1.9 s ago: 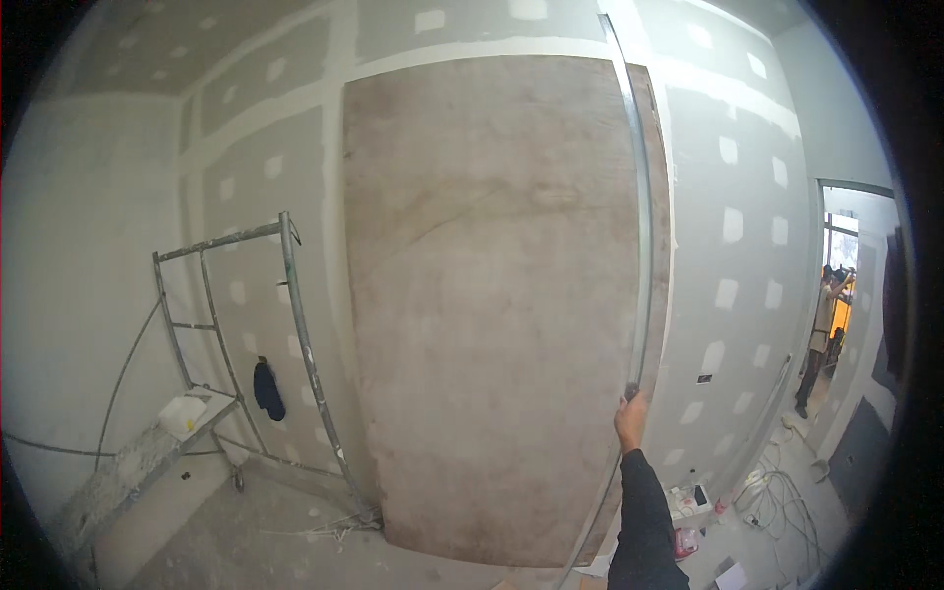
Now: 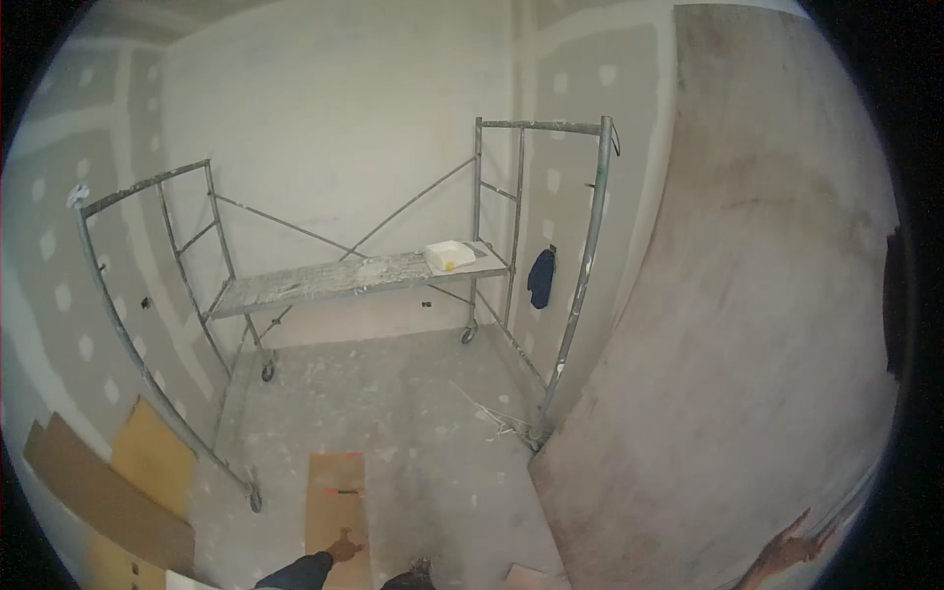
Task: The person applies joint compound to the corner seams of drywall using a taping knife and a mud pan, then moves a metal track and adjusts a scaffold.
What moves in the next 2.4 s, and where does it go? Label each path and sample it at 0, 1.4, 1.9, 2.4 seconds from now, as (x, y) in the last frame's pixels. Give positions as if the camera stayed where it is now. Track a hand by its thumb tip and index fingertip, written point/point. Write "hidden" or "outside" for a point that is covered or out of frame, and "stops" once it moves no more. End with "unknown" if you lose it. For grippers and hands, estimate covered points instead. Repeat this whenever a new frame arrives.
left hand: (357, 552)/(359, 542) (315, 366)/(314, 372) (314, 299)/(312, 314) (318, 330)/(313, 321)

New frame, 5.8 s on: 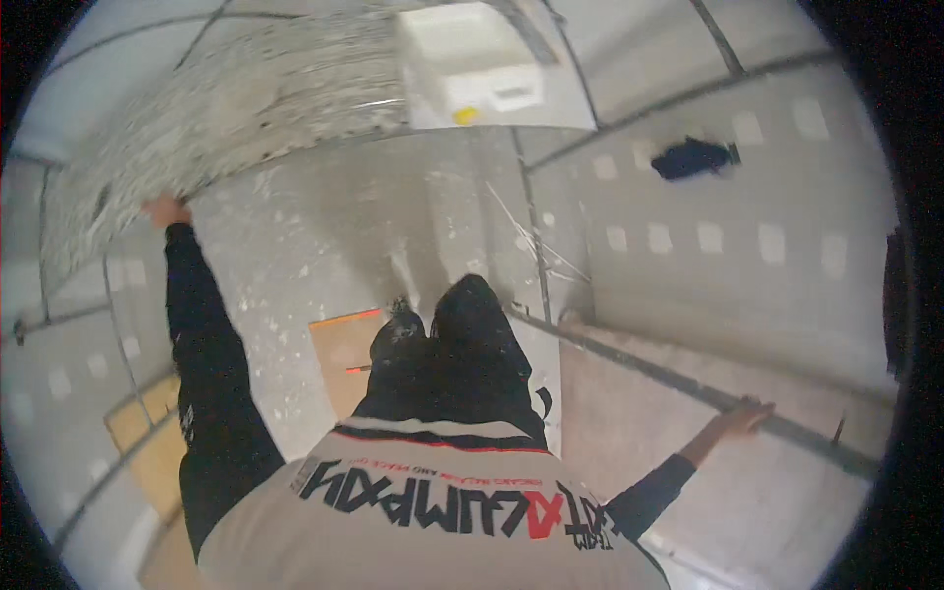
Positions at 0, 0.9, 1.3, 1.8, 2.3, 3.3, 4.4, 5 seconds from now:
wheeled metal scaffold with platform: (288, 91) (181, 113) (202, 125) (237, 78) (237, 78) (21, 378) (42, 234) (85, 160)
left hand: (158, 213)/(144, 201) (142, 215)/(122, 216) (144, 207)/(145, 226) (282, 418)/(292, 416) (282, 432)/(293, 432) unknown
right hand: (758, 389)/(764, 385) (768, 386)/(767, 379) (725, 337)/(742, 338) (404, 249)/(401, 243) (233, 284)/(233, 276) unknown

